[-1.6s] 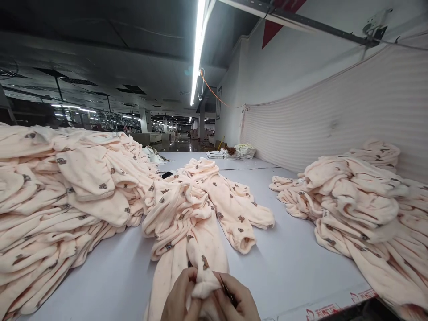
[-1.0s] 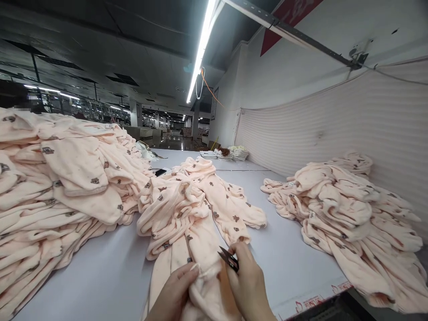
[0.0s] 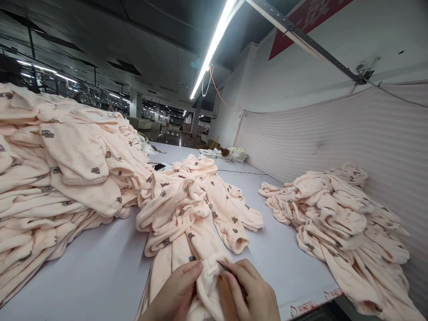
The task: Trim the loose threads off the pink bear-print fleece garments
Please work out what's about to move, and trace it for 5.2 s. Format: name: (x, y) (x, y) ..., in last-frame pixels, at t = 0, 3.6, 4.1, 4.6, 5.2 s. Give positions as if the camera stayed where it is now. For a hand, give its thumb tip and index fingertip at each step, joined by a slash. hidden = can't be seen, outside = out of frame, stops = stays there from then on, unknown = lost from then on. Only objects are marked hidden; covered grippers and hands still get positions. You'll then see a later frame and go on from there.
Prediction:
black thread snips: (231, 275) (227, 257) (225, 260) (227, 264) (232, 246)
pink bear-print fleece garment: hidden (208, 260) (214, 258) (217, 257) (214, 231)
right hand: (227, 278)/(220, 265) (221, 255)/(215, 257) (226, 263)/(220, 256) (225, 265)/(220, 256) (225, 244)/(221, 233)

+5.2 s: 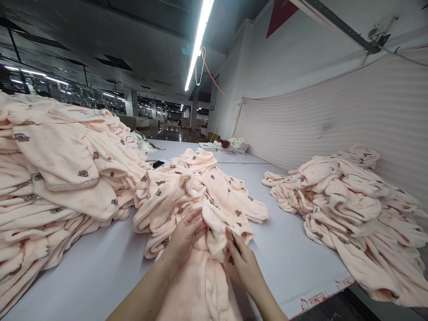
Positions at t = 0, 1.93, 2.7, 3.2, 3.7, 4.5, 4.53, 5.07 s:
black thread snips: (234, 243) (206, 274) (200, 276) (210, 263) (204, 262) (210, 258) (211, 259) (215, 260)
pink bear-print fleece garment: (201, 290) (189, 276) (188, 274) (190, 276) (187, 269) (191, 264) (191, 264) (200, 249)
right hand: (226, 242)/(222, 230) (207, 279)/(201, 272) (208, 271)/(204, 272) (215, 266)/(206, 260) (198, 265)/(193, 258) (205, 255)/(200, 253) (206, 254)/(201, 254) (205, 258)/(205, 240)

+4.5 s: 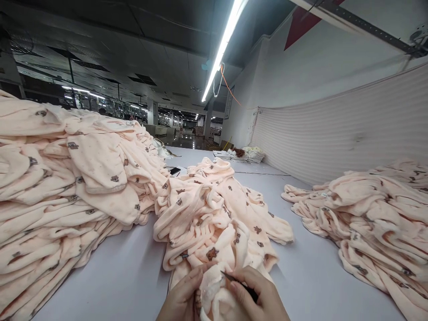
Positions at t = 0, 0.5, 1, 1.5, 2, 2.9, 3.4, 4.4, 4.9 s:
black thread snips: (238, 284) (243, 287) outside (221, 286) (212, 300) (223, 290) (215, 277) (233, 285) (230, 295)
pink bear-print fleece garment: (215, 287) (226, 271) (238, 263) hidden hidden hidden hidden hidden hidden
pink bear-print fleece garment: hidden hidden (212, 315) (201, 304) (203, 312) (203, 300) (203, 289) (210, 281) (209, 281)
left hand: (205, 270)/(213, 260) (221, 275)/(222, 253) (221, 237)/(220, 228) (200, 312)/(196, 308) (186, 314)/(194, 319) (195, 295)/(195, 291) (198, 275)/(197, 267) (202, 268)/(197, 245) (202, 263)/(198, 243)
right hand: (232, 278)/(226, 276) (233, 284)/(231, 261) outside (220, 286)/(212, 290) (218, 307)/(209, 287) (222, 295)/(212, 287) (219, 282)/(209, 267) (218, 278)/(220, 295) (220, 296)/(223, 308)

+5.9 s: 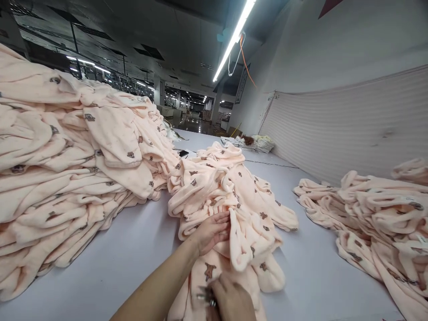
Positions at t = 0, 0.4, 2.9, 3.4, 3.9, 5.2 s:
black thread snips: (209, 298) (236, 241) hidden (250, 249) (246, 276) (230, 259)
pink bear-print fleece garment: (213, 275) (220, 256) (246, 245) hidden hidden hidden
pink bear-print fleece garment: hidden hidden (220, 277) (231, 269) (222, 264) (220, 265)
left hand: (228, 223)/(231, 214) (225, 267)/(218, 255) (232, 225)/(236, 221) (230, 271)/(226, 263) (218, 252)/(211, 245) (224, 259)/(216, 250)
right hand: (219, 300)/(211, 287) (229, 241)/(227, 244) unknown

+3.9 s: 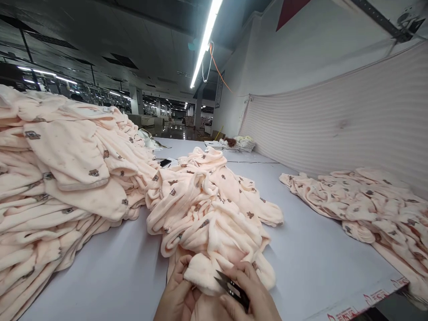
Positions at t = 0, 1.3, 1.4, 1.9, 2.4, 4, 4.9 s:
black thread snips: (232, 288) (213, 272) (217, 273) (217, 279) (233, 285) (237, 265) (240, 276)
pink bear-print fleece garment: (206, 280) (203, 283) (204, 282) (206, 281) (212, 283) (218, 275) (227, 248)
left hand: (199, 268)/(193, 261) (207, 274)/(198, 265) (207, 274)/(198, 265) (208, 274)/(201, 266) (207, 272)/(207, 255) (212, 243)/(206, 229) (211, 237)/(230, 240)
right hand: (226, 291)/(221, 276) (221, 280)/(212, 272) (223, 279)/(215, 273) (221, 281)/(216, 274) (240, 285)/(234, 275) (235, 266)/(229, 262) (235, 278)/(231, 283)

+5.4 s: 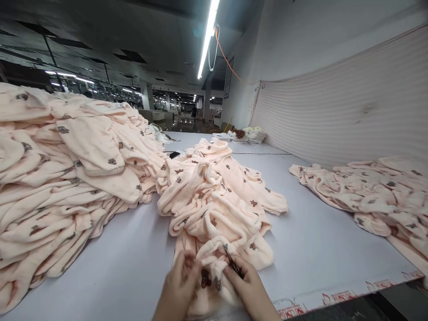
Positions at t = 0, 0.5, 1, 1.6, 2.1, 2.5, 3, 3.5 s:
black thread snips: (233, 264) (232, 272) (230, 267) (233, 262) (232, 255) (203, 295) (213, 280) (215, 281)
pink bear-print fleece garment: (213, 269) (214, 267) (212, 266) (214, 264) (222, 263) (232, 258) (229, 252) (229, 252)
pink bear-print fleece garment: hidden hidden hidden hidden hidden (187, 291) (195, 286) (197, 280)
left hand: (206, 260)/(205, 260) (210, 277)/(215, 271) (213, 270)/(214, 265) (203, 243)/(216, 238) (210, 242)/(224, 239) (204, 230)/(215, 234) (202, 307)/(196, 291) (196, 284)/(197, 274)
right hand: (223, 261)/(222, 269) (228, 277)/(223, 264) (229, 272)/(224, 259) (227, 263)/(224, 249) (233, 259)/(228, 255) (202, 311)/(197, 287) (213, 286)/(209, 279) (213, 284)/(208, 274)

